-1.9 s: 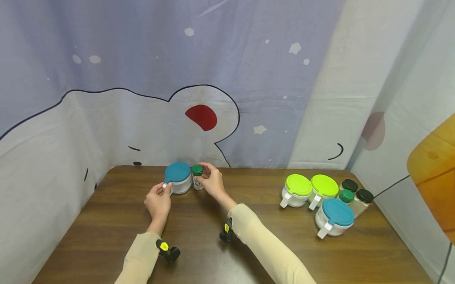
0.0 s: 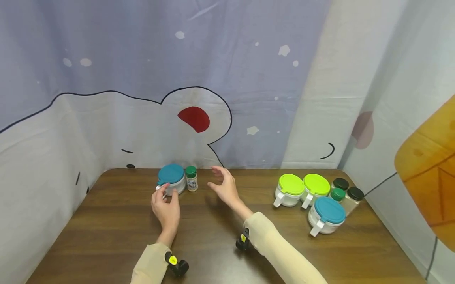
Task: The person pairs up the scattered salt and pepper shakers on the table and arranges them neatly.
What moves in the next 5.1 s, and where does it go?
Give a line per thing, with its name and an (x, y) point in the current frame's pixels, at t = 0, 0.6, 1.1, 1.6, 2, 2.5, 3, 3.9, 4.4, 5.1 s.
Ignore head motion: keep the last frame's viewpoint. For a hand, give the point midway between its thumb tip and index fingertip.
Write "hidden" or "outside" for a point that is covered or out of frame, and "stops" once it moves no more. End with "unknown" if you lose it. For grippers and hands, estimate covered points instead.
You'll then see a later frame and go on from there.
left hand: (171, 186) (186, 186) (195, 186) (203, 186) (213, 186) (221, 188) (228, 192) (240, 192) (248, 192) (254, 193)
right hand: (208, 174) (217, 175) (223, 175) (230, 175) (236, 176) (245, 178) (253, 179) (274, 178) (282, 178) (290, 177)

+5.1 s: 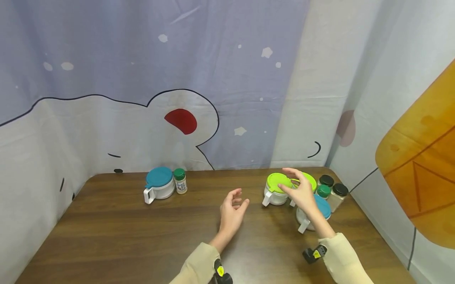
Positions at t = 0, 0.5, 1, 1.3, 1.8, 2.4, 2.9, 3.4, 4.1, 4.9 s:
left hand: (242, 193) (248, 195) (256, 198) (261, 199) (269, 200) (279, 204) (288, 208) (298, 215) (303, 222) (295, 219)
right hand: (277, 176) (288, 177) (298, 177) (303, 177) (311, 179) (316, 181) (320, 183) (320, 185) (320, 187) (322, 190)

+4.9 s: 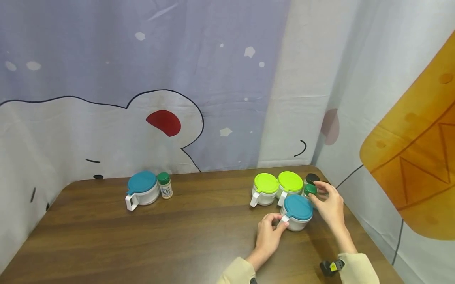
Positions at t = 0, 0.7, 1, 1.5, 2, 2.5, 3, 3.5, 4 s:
white seasoning pot with blue lid: (296, 212) (291, 214) (287, 215) (285, 214) (284, 215) (284, 215) (284, 215) (283, 215) (280, 217)
small shaker with green cap: (309, 193) (308, 196) (307, 197) (306, 197) (303, 198) (303, 199) stops
left hand: (283, 219) (270, 214) (267, 212) (266, 210) (268, 211) (268, 211) (268, 212) (267, 211) (264, 213)
right hand: (308, 188) (307, 190) (306, 191) (305, 192) (300, 192) (298, 193) stops

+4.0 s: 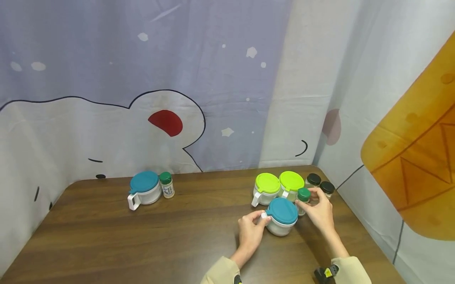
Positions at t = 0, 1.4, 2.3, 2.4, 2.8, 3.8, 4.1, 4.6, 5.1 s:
white seasoning pot with blue lid: (282, 217) (266, 213) (254, 209) (252, 209) (243, 210) (228, 205) (225, 203) (220, 198) (214, 194)
small shaker with green cap: (302, 201) (288, 201) (276, 198) (274, 198) (268, 198) (250, 198) (247, 197) (242, 194) (236, 190)
left hand: (266, 212) (250, 210) (237, 207) (235, 208) (227, 209) (212, 206) (209, 204) (205, 199) (199, 195)
right hand: (298, 195) (284, 195) (272, 192) (270, 192) (264, 192) (245, 191) (243, 190) (237, 187) (232, 184)

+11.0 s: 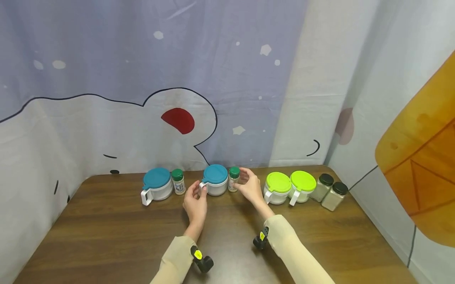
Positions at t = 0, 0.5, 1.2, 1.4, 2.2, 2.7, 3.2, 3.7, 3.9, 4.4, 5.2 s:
left hand: (200, 184) (201, 183) (206, 184) (209, 184) (224, 188) (233, 188) (240, 189) (242, 187) (244, 186) (248, 186) (255, 185)
right hand: (233, 176) (238, 173) (243, 173) (244, 173) (251, 173) (260, 173) (269, 174) (276, 173) (280, 173) (290, 173) (304, 172)

